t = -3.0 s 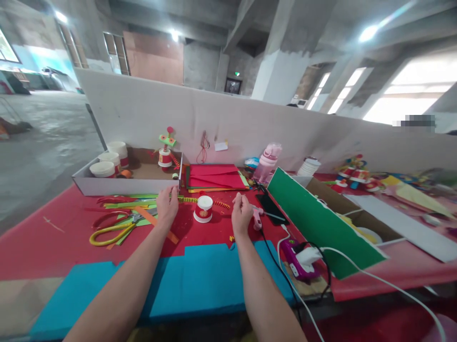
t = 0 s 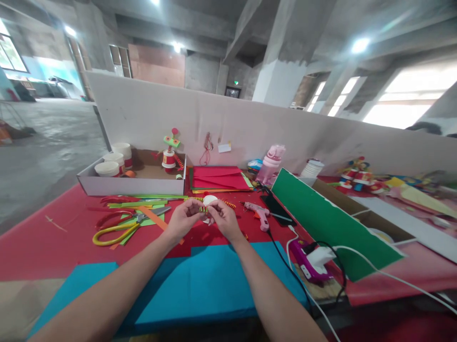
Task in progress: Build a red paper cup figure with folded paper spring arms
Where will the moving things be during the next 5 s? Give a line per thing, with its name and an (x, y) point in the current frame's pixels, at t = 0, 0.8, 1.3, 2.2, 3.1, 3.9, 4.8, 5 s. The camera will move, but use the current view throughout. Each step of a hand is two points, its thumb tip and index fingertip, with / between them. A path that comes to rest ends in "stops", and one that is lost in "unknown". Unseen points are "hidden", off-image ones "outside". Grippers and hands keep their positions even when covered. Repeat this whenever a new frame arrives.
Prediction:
pink hot glue gun: (258, 212) (258, 212) (258, 212) (258, 212) (258, 212) (258, 212) (260, 207) (265, 196)
short folded paper spring: (203, 208) (204, 206) (204, 210) (204, 209) (205, 211) (205, 216) stops
right hand: (208, 207)/(207, 209) (208, 211)/(209, 205) (206, 211)/(207, 209) (206, 213)/(204, 206) (209, 210)/(208, 212) (209, 208)/(209, 208) (264, 216)/(267, 216) (266, 207)/(269, 205)

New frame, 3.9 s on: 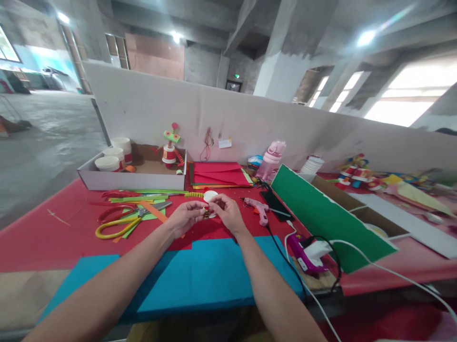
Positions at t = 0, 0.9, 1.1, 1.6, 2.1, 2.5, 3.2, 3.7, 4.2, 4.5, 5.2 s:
pink hot glue gun: (258, 207) (260, 203) (265, 192) (242, 203) (230, 209) (229, 209) (230, 208) (233, 209) (229, 210) stops
right hand: (210, 203)/(210, 203) (263, 211)/(266, 212) (265, 203)/(269, 200) (243, 210)/(237, 214) (230, 217)/(230, 223) (229, 217)/(229, 225) (230, 217)/(231, 221) (232, 216)/(233, 224) (229, 218)/(230, 228) (227, 219)/(229, 228) (226, 220)/(227, 224)

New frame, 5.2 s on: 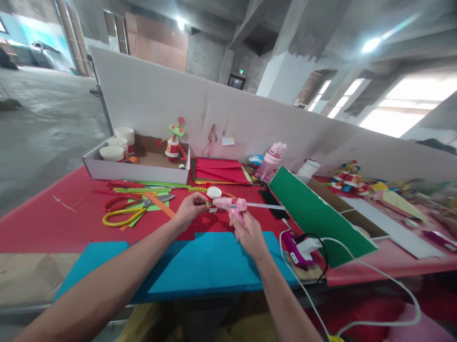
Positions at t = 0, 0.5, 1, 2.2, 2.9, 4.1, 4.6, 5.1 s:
pink hot glue gun: (233, 205) (237, 205) (255, 201) (251, 205) stops
short folded paper spring: (209, 204) (210, 202) (209, 200) (206, 194) (213, 195) (211, 198) stops
left hand: (213, 207)/(207, 202) (212, 205)/(206, 199) (210, 203)/(207, 198) (208, 196)/(204, 192) (210, 196)/(208, 193) (211, 197)/(208, 198) stops
right hand: (231, 214)/(230, 218) (236, 211)/(233, 219) (249, 204)/(250, 210) (211, 196)/(211, 193) (217, 194)/(216, 193) (214, 196)/(213, 198) stops

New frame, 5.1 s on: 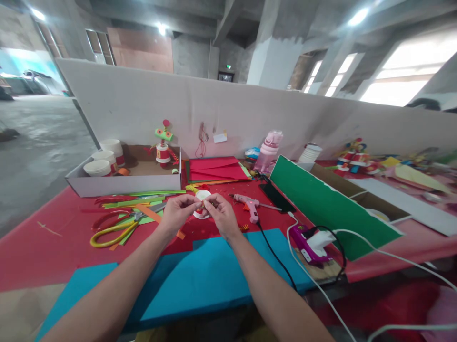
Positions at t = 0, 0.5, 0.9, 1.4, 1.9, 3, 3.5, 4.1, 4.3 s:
left hand: (203, 204)/(201, 204) (202, 201)/(200, 201) (197, 199)/(204, 194) (201, 205)/(211, 193) (197, 199)/(206, 191) (198, 199)/(205, 191) (205, 210)/(214, 198) (196, 196)/(197, 199) (190, 190)/(187, 203)
right hand: (204, 202)/(205, 203) (206, 199)/(206, 201) (211, 196)/(212, 194) (210, 197)/(209, 195) stops

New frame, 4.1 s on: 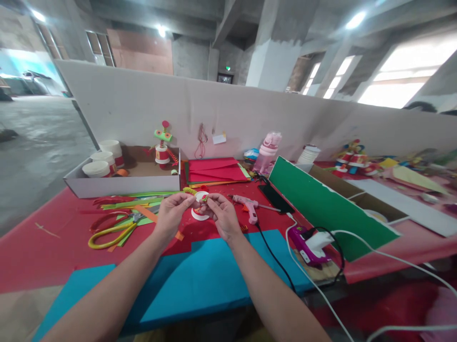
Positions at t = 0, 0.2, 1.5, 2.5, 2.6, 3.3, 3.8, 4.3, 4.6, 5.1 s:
short folded paper spring: (204, 199) (205, 198) (210, 198) (206, 199) (203, 201) (183, 191) (184, 193) (182, 191) (185, 192) (168, 185)
left hand: (195, 197)/(195, 200) (189, 191)/(186, 204) (200, 203)/(200, 207) (204, 208)/(203, 194) (204, 209)/(205, 196) (189, 193)/(186, 189) (189, 196)/(187, 192) (187, 193)/(184, 191) (188, 193)/(183, 191) (173, 186)/(169, 186)
right hand: (207, 199)/(206, 197) (207, 199)/(207, 197) (213, 197)/(213, 195) (211, 199)/(209, 196) (208, 201)/(206, 199) (227, 192)/(224, 195) (196, 203)/(206, 195) (216, 196)/(218, 183) (242, 210)/(239, 213) (221, 218)/(219, 224)

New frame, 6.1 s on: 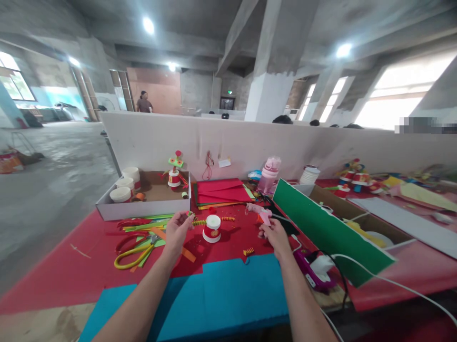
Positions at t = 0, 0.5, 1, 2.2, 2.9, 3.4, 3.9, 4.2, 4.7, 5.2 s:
pink hot glue gun: (261, 213) (247, 215) (234, 217) stops
right hand: (260, 224)/(263, 221) (245, 223)/(244, 225) (234, 226)/(233, 223) stops

